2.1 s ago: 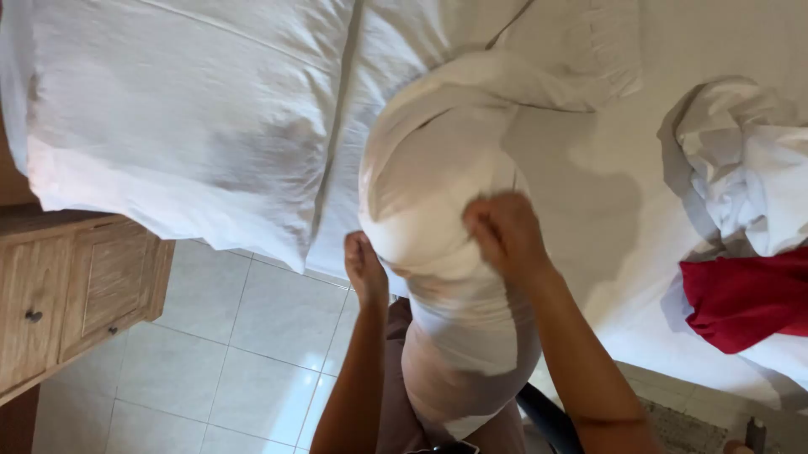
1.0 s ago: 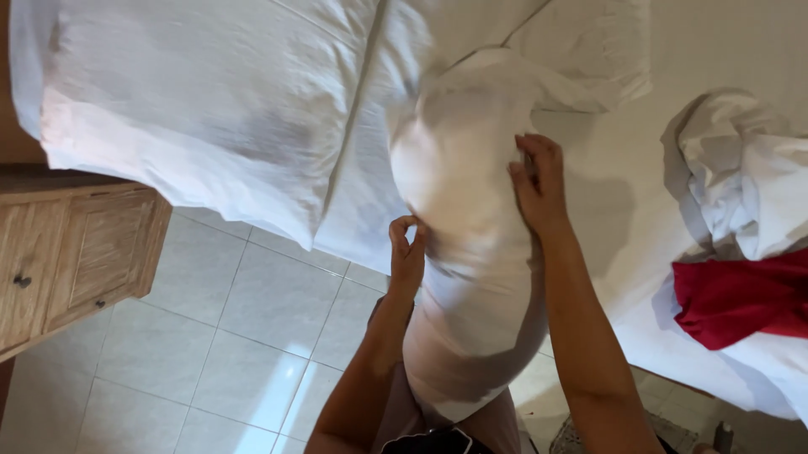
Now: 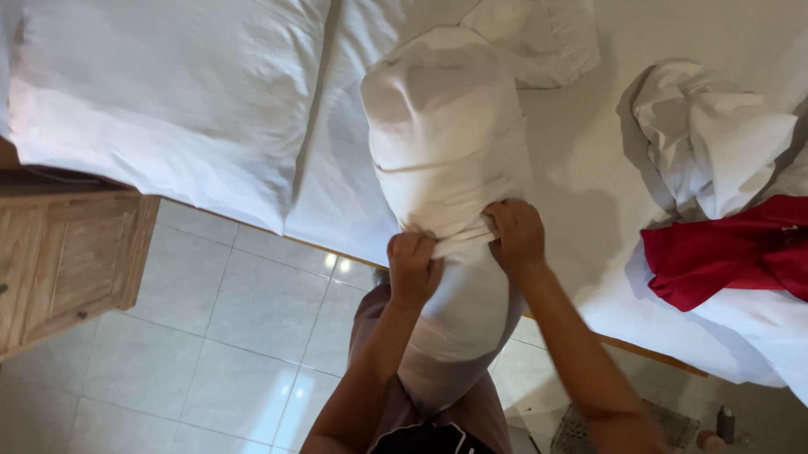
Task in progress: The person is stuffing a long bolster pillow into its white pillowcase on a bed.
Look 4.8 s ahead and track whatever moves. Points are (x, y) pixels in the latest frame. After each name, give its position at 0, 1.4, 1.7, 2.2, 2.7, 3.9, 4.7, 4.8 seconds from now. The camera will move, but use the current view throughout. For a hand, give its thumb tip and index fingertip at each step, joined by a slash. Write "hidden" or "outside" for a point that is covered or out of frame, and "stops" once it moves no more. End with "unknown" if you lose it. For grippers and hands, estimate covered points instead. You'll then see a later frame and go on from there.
long white bolster pillow: (454, 246) (227, 327) (137, 153) (177, 112) (209, 144) (227, 65) (342, 94) (342, 94)
white bolster pillowcase: (452, 139) (513, 173) (414, 154) (418, 160) (426, 187) (415, 140) (525, 156) (523, 159)
left hand: (440, 257)/(435, 241) (328, 279)/(341, 270) (190, 153)/(193, 150) (296, 176)/(280, 152) (433, 249)/(441, 256) (209, 17)/(220, 10) (437, 189)/(429, 175) (487, 252)/(497, 242)
right hand: (490, 222)/(490, 212) (458, 282)/(450, 274) (327, 238)/(329, 214) (527, 153)/(540, 142) (466, 261)/(459, 250) (498, 223)/(499, 208) (619, 279)/(612, 279) (613, 281)/(610, 287)

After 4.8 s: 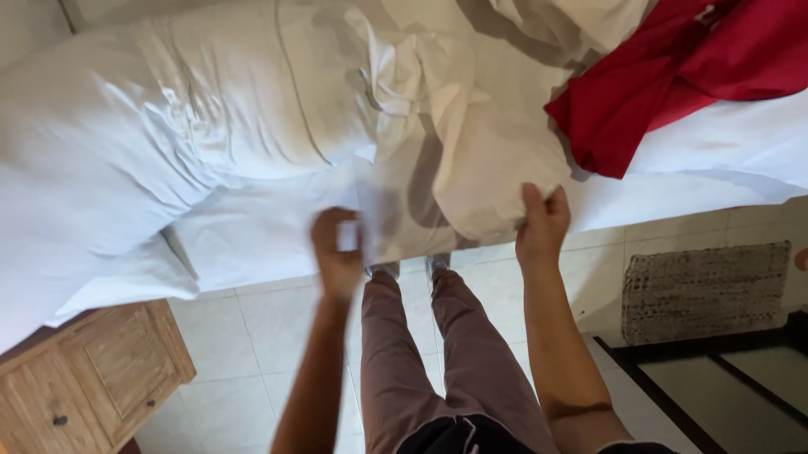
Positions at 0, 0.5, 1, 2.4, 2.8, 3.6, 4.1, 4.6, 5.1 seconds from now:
long white bolster pillow: (88, 164) (88, 164) (88, 164) (88, 164) (88, 164) (81, 191) (56, 197) (301, 106) (385, 202)
white bolster pillowcase: (353, 107) (381, 105) (392, 120) (465, 154) (429, 157) (309, 135) (317, 184) (454, 225) (497, 256)
left hand: (356, 228)/(352, 217) (502, 252)/(494, 216) (543, 268)/(513, 231) (553, 260)/(528, 245) (527, 246)/(500, 234) (273, 169)/(251, 182) (276, 197)/(261, 181) (414, 215)/(390, 183) (455, 305)/(448, 272)
right hand: (519, 185)/(525, 191) (610, 195)/(613, 182) (578, 245)/(593, 231) (586, 231)/(579, 210) (516, 187)/(502, 173) (293, 100)/(262, 46) (332, 208)/(337, 138) (485, 181)/(486, 154) (560, 222)/(551, 205)

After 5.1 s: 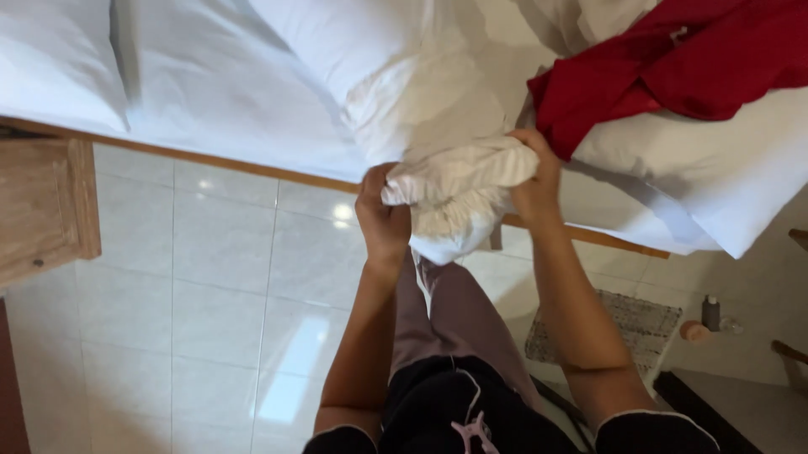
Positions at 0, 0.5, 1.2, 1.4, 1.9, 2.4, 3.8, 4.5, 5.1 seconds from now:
long white bolster pillow: (360, 44) (464, 128) (496, 218) (507, 200) (513, 135) (501, 128) (482, 86) (428, 95) (479, 64)
white bolster pillowcase: (442, 170) (493, 236) (518, 305) (526, 282) (562, 221) (549, 198) (527, 147) (468, 157) (511, 129)
left hand: (389, 203)/(394, 167) (458, 290)/(457, 269) (500, 346)/(501, 332) (541, 340)/(533, 328) (581, 290)/(579, 268) (578, 262)/(574, 248) (525, 183)/(494, 160) (448, 188)/(438, 177) (460, 146)/(447, 139)
right hand: (506, 161)/(504, 140) (534, 278)/(526, 251) (518, 360)/(532, 344) (538, 336)/(537, 312) (636, 277)/(607, 242) (607, 217)/(579, 184) (559, 104)/(548, 83) (496, 130)/(482, 110) (543, 171)/(548, 163)

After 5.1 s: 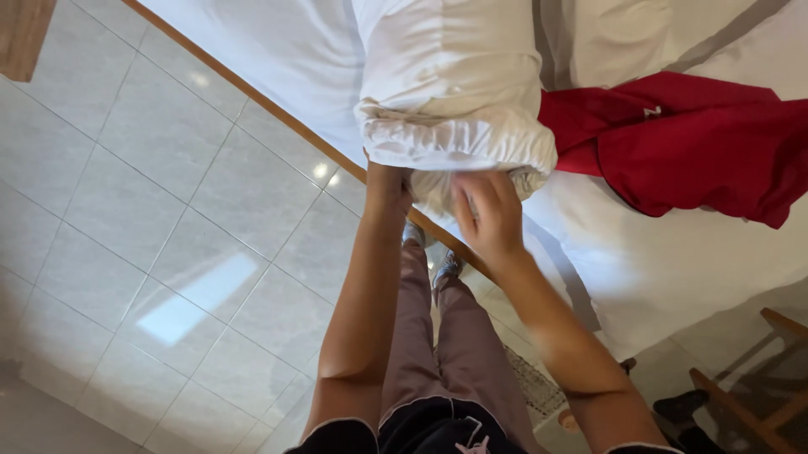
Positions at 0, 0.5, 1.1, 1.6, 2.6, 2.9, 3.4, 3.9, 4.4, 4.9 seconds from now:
long white bolster pillow: (448, 44) (472, 39) (476, 18) (475, 27) outside outside outside outside outside outside
white bolster pillowcase: (454, 132) (491, 109) (504, 97) (486, 71) (406, 67) (396, 57) (393, 37) (408, 46) (402, 37) (424, 57)
left hand: (401, 128)/(397, 116) (468, 148)/(493, 143) (472, 115)/(478, 112) (432, 2)/outside (373, 129)/(373, 114) (424, 137)/(373, 114) (409, 109)/(374, 89) (418, 131)/(367, 63) (313, 41)/(327, 51) (374, 55)/outside
right hand: (461, 187)/(468, 181) (467, 146)/(495, 105) (468, 122)/(498, 102) (506, 129)/(495, 121) (440, 63)/(430, 48) (425, 63)/(412, 47) (411, 95)/(415, 59) (409, 92)/(419, 71) (421, 134)/(408, 103) (417, 155)/(411, 136)

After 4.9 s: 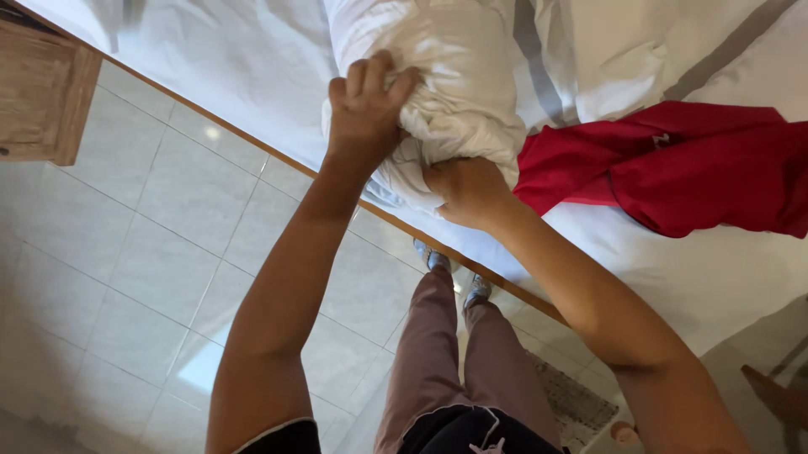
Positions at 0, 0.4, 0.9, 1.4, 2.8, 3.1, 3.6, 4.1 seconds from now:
long white bolster pillow: (423, 32) (433, 33) (407, 16) (407, 10) (422, 25) (416, 28) (416, 60) (416, 74)
white bolster pillowcase: (442, 120) (444, 102) (416, 106) (450, 119) (448, 118) (442, 120) (439, 148) (453, 139)
left hand: (398, 124)/(415, 73) (397, 40)/(398, 7) (475, 138)/(514, 106) (462, 50)/(474, 20) (397, 156)/(343, 116) (368, 108)/(376, 69) (403, 176)/(354, 145) (467, 160)/(512, 114)
right hand: (443, 203)/(437, 187) (431, 216)/(424, 197) (421, 206)/(402, 201) (438, 213)/(433, 203) (470, 204)/(477, 164) (444, 236)/(445, 219) (476, 258)/(480, 250) (431, 218)/(462, 200)

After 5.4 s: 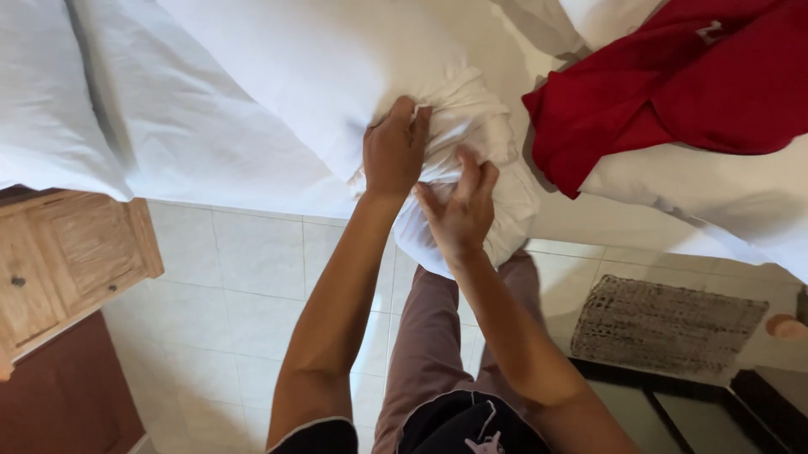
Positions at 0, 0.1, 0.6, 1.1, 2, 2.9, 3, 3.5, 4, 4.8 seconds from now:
long white bolster pillow: (335, 63) (324, 51) (338, 59) (311, 63) (291, 59) (319, 31) (306, 42) (309, 31) (294, 46) (300, 57)
white bolster pillowcase: (454, 151) (452, 149) (449, 150) (437, 155) (418, 165) (464, 139) (461, 133) (448, 143) (434, 181) (454, 166)
left hand: (427, 108)/(415, 124) (419, 94)/(407, 104) (462, 127)/(443, 105) (339, 46)/(341, 12) (428, 76)/(412, 48) (434, 91)/(439, 82) (402, 61)/(408, 35) (366, 78)/(382, 42) (463, 115)/(434, 96) outside/(252, 23)
right hand: (415, 185)/(471, 153) (425, 197)/(467, 167) (430, 203)/(470, 172) (452, 239)/(457, 230) (477, 191)/(480, 166) (475, 217)/(478, 207) (487, 229)/(487, 217) (516, 172)/(549, 135) (472, 210)/(482, 205) (516, 289)/(514, 279)

